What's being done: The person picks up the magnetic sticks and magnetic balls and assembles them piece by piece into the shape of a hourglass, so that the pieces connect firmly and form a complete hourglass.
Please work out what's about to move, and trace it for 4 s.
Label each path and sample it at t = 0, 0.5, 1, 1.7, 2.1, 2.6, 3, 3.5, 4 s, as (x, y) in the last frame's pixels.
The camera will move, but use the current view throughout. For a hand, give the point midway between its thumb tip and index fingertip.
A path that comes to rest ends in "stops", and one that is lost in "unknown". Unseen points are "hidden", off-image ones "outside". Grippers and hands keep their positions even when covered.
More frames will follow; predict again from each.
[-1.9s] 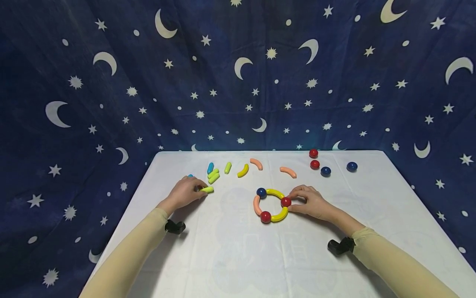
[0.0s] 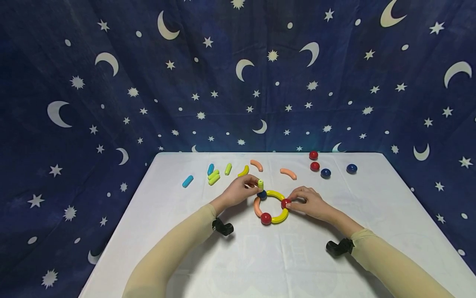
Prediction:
short light green magnetic stick: (260, 185) (261, 187) (261, 187) (270, 182) (279, 187) (284, 190) (288, 192) stops
left hand: (262, 188) (262, 192) (259, 214) (258, 210) (257, 202) (259, 197) (262, 193) (242, 185) (214, 179)
right hand: (288, 205) (289, 205) (288, 204) (290, 208) (284, 221) (295, 199) (289, 199) stops

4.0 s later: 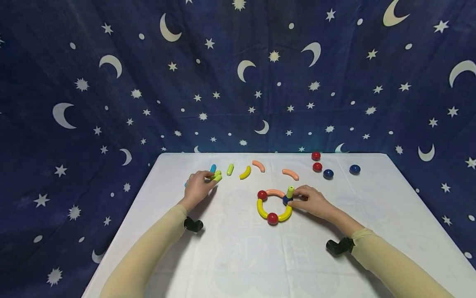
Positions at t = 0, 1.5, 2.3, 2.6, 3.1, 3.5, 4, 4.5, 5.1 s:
short light green magnetic stick: (290, 193) (290, 193) (290, 193) (290, 193) (290, 193) (290, 192) (290, 195) (285, 203) (273, 213)
short light green magnetic stick: (217, 179) (229, 186) (257, 186) (260, 186) (262, 187) (261, 187) (263, 185) (272, 181) (285, 190)
left hand: (216, 179) (230, 188) (259, 188) (262, 187) (264, 190) (262, 205) (267, 216) (258, 207) (259, 196)
right hand: (291, 200) (292, 200) (292, 200) (292, 200) (292, 200) (292, 201) (292, 203) (288, 213) (289, 218)

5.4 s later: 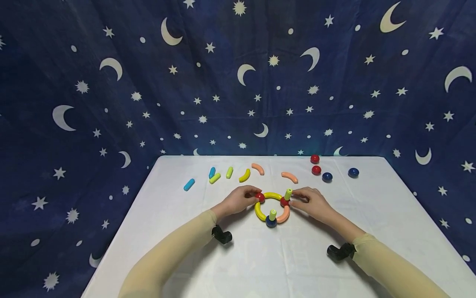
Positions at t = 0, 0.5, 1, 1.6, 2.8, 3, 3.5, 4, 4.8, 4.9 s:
short light green magnetic stick: (215, 178) (215, 178) (215, 178) (220, 184) (250, 188) (255, 189) (260, 189) stops
left hand: (262, 196) (242, 185) (216, 177) (220, 184) (252, 191) (257, 191) (262, 191) stops

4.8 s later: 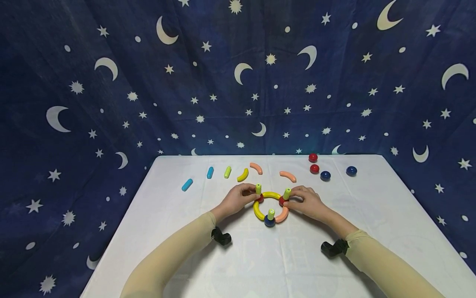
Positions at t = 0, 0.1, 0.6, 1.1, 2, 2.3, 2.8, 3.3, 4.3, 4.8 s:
dark blue magnetic ball: (325, 175) (325, 175) (325, 175) (325, 175) (325, 175) (325, 175) (325, 175) (326, 175) (274, 173) (262, 180)
right hand: (287, 202) (287, 202) (287, 202) (287, 202) (300, 188) (325, 175) (332, 174) (330, 176) (275, 174) (263, 181)

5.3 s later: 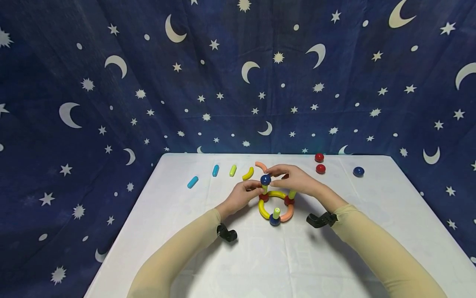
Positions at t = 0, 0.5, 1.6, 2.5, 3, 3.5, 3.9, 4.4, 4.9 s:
short light green magnetic stick: (277, 214) (277, 214) (277, 214) (277, 214) (276, 214) (288, 206) (296, 199) (298, 198) (293, 196)
short light green magnetic stick: (292, 195) (292, 195) (286, 191) (284, 191) (284, 193) (277, 188) hidden hidden hidden
short light green magnetic stick: (265, 189) (264, 189) (266, 189) (271, 190) (269, 192) (264, 193) (269, 199) stops
dark blue magnetic ball: (266, 180) (266, 180) (269, 180) (278, 185) (277, 185) (271, 183) (271, 187) stops
left hand: (267, 189) (266, 189) (268, 188) (274, 190) (268, 195) (262, 202) (268, 212) (270, 191) (275, 190)
right hand: (270, 179) (293, 183) (288, 192) (284, 193) (288, 196) (281, 188) (281, 185) (302, 192) (296, 198)

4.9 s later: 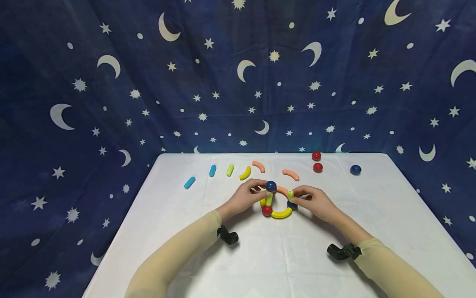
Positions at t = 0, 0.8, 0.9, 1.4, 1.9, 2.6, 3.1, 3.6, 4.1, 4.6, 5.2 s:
short light green magnetic stick: (291, 195) (286, 195) (286, 195) (286, 196) (285, 196) (285, 196) (286, 196) (275, 204) stops
left hand: (272, 190) (278, 191) (278, 191) (278, 192) (279, 191) (276, 192) (270, 208) (260, 194) (263, 190) (219, 176) (189, 181)
right hand: (293, 198) (288, 196) (288, 197) (287, 197) (287, 197) (288, 198) (292, 203) (283, 218) (293, 197) stops

